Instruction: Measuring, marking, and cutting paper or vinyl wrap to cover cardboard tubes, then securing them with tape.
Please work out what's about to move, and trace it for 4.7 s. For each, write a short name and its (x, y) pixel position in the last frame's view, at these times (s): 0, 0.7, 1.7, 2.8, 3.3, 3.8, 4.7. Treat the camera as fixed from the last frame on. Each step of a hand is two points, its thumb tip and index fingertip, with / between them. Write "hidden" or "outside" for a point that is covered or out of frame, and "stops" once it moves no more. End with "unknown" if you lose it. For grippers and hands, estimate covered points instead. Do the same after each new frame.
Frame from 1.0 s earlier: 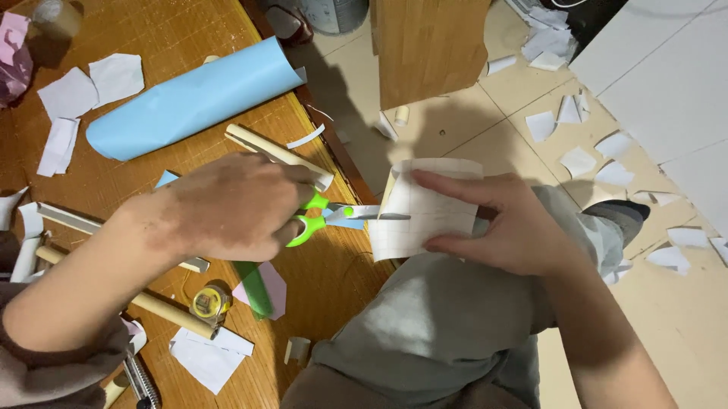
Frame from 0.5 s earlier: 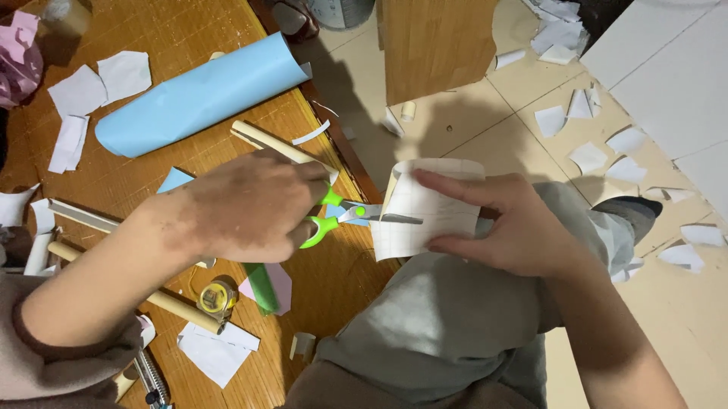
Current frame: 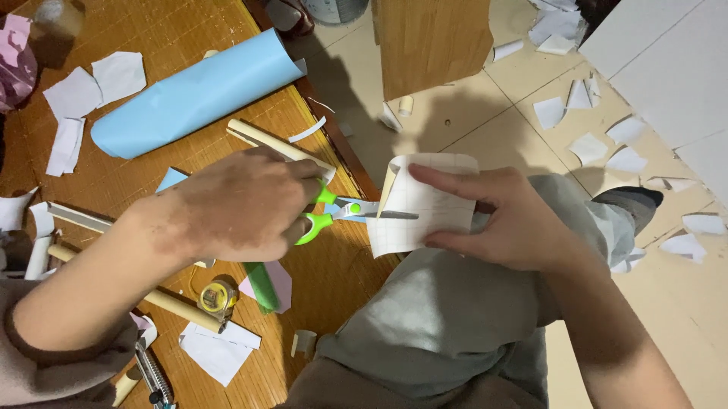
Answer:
green-handled scissors: (348, 209) (349, 208) (357, 209) (362, 209) (367, 211) stops
left hand: (297, 212)/(281, 217) (295, 211)/(277, 220) (300, 214)/(280, 223) (305, 215)/(284, 220) (311, 215)/(288, 220) (307, 212)/(288, 221) (311, 217)/(283, 222)

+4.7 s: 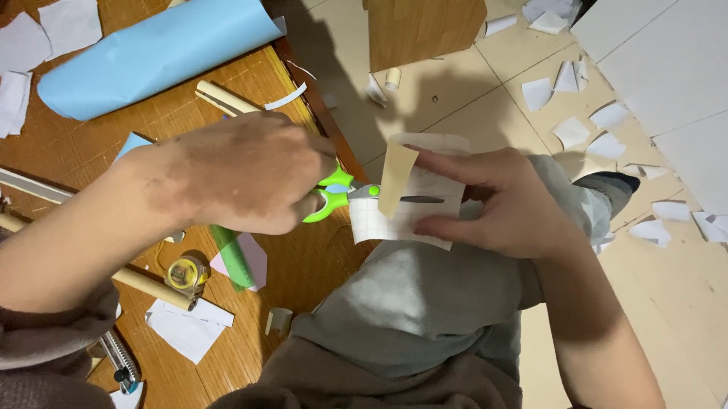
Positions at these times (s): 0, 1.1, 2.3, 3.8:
green-handled scissors: (367, 192) (373, 196) (370, 203) (277, 223)
beige vinyl sheet with white grid backing: (413, 191) (413, 193) (411, 196) (403, 177)
left hand: (305, 196)/(274, 200) (311, 198)/(280, 198) (323, 201)/(293, 203) (261, 238)/(256, 227)
right hand: (429, 234)/(420, 156) (427, 236)/(414, 162) (421, 240)/(407, 167) (409, 214)/(403, 145)

